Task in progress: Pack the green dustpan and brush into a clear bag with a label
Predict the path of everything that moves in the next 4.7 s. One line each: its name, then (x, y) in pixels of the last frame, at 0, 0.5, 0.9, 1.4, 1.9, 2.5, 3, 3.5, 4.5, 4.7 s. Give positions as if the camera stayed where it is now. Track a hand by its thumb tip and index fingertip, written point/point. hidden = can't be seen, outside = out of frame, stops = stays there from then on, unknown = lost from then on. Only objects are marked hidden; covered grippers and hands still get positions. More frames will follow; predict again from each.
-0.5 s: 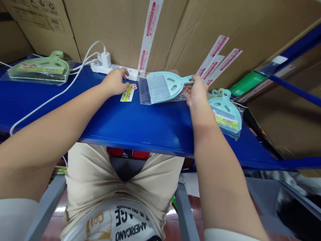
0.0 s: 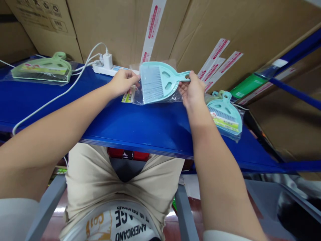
mint green dustpan: (158, 82) (154, 81) (149, 79) (145, 76) (136, 71) (136, 67) (137, 67) (149, 78) (146, 86) (150, 70)
mint green hand brush: (161, 82) (157, 82) (152, 80) (149, 78) (140, 74) (140, 69) (141, 69) (152, 80) (152, 89) (156, 79)
clear plastic bag: (157, 94) (156, 93) (152, 91) (159, 82) (177, 91) (173, 96) (174, 96) (192, 99) stops
left hand: (139, 79)/(138, 84) (137, 80)/(135, 82) (135, 77)/(132, 79) (132, 76)/(131, 75) (123, 69)/(123, 71) (121, 64)/(120, 67) (123, 65)/(122, 66) (134, 76)/(133, 79) (139, 75)/(136, 80) (137, 61)/(138, 73)
right hand: (186, 66)/(182, 75) (178, 66)/(175, 75) (164, 75)/(166, 80) (174, 83)/(180, 79) (193, 95)/(192, 90) (175, 93)/(181, 89) (174, 95)/(180, 94) (167, 74)/(166, 83) (153, 100)/(157, 95) (155, 89)/(161, 87)

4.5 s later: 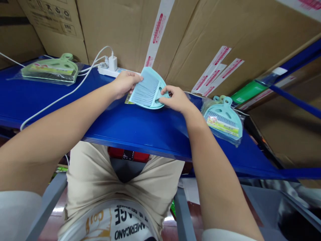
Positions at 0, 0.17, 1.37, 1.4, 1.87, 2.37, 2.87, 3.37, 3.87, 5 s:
mint green dustpan: (149, 88) (154, 73) (189, 57) (189, 56) (185, 47) (163, 50) (154, 58) (158, 68) (159, 78) (180, 100)
mint green hand brush: (155, 92) (159, 82) (191, 62) (191, 62) (187, 65) (188, 70) (207, 64) (205, 61) (203, 69) (187, 73)
left hand: (143, 78)/(140, 82) (142, 64)/(142, 76) (165, 93)/(164, 86) (165, 92)/(163, 86) (166, 82)/(164, 87) (148, 68)/(148, 83) (148, 72)/(147, 82) (147, 77)/(149, 84) (150, 81)/(153, 88) (158, 93)/(158, 95)
right hand: (156, 102)/(160, 97) (158, 91)/(164, 89) (159, 72)/(155, 82) (158, 72)/(154, 82) (161, 70)/(155, 80) (160, 69)/(155, 80) (186, 68)/(177, 81) (199, 78)/(188, 81) (203, 83)/(194, 79) (179, 84)/(179, 85)

